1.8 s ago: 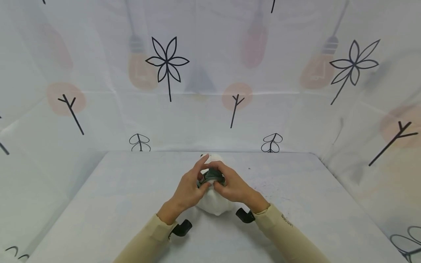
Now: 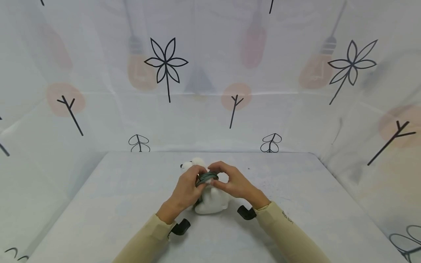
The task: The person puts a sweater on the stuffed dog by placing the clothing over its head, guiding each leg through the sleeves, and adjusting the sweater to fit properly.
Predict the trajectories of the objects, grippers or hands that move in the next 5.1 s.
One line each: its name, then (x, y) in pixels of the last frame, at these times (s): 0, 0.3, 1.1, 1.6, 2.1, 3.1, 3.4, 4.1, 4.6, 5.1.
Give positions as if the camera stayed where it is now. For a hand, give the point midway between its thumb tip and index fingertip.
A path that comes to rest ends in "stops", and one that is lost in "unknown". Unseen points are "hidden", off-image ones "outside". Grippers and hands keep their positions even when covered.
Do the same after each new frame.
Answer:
white stuffed dog: (209, 189) (209, 189) (209, 190) (210, 189) (210, 188) (210, 187) (210, 186) (213, 183) stops
left hand: (212, 179) (211, 179) (211, 182) (213, 182) (213, 181) (212, 180) (213, 180) (209, 178) (204, 181) (202, 179)
right hand: (214, 178) (215, 178) (216, 180) (218, 177) (217, 177) (220, 170) (219, 174) (228, 168) stops

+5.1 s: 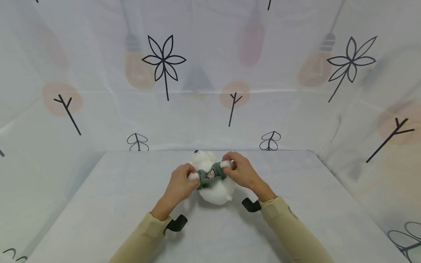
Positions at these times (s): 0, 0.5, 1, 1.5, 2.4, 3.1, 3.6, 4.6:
white stuffed dog: (212, 180) (203, 162) (204, 164) stops
small green sweater: (210, 175) (206, 173) (207, 181) (210, 187) (211, 184) (211, 180) (209, 180) (207, 180)
right hand: (229, 167) (226, 172) (220, 172) (224, 179) (225, 173) (223, 170) (221, 170) (218, 166)

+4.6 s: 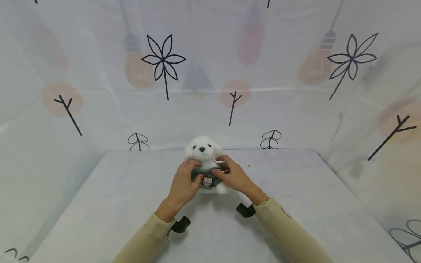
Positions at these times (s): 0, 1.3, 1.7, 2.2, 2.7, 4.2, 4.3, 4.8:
white stuffed dog: (206, 165) (204, 168) (206, 169) (204, 170) (205, 171) (205, 176) stops
right hand: (219, 165) (215, 173) (215, 172) (214, 171) (213, 173) (215, 175) (216, 175) (220, 171)

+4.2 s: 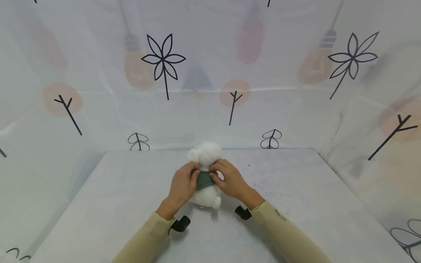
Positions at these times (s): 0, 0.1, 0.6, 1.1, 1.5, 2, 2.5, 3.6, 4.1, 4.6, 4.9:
left hand: (206, 171) (206, 172) (207, 171) (207, 173) (209, 187) (209, 195) (208, 198) (211, 197) (210, 197) (206, 195) (205, 196)
right hand: (215, 175) (216, 175) (220, 171) (218, 174) (219, 185) (220, 194) (222, 199) (216, 200) (218, 201) (219, 195) (220, 196)

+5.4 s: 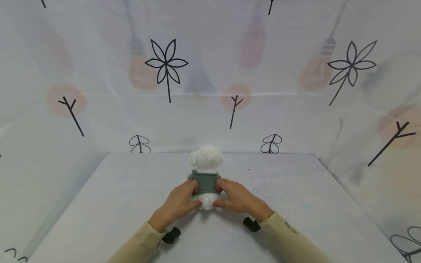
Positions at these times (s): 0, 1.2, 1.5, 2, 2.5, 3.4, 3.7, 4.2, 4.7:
white stuffed dog: (206, 178) (209, 177) (209, 178) (209, 176) (210, 175) (210, 176) (212, 176) stops
small green sweater: (205, 183) (210, 185) (209, 186) (216, 183) (215, 183) (213, 185) (216, 185) (215, 188) (215, 189)
left hand: (205, 199) (201, 188) (203, 190) (213, 199) (199, 178) (199, 174) (206, 182) (202, 173) (204, 174)
right hand: (221, 200) (222, 188) (223, 187) (230, 178) (223, 176) (219, 178) (223, 174) (225, 171) (225, 170)

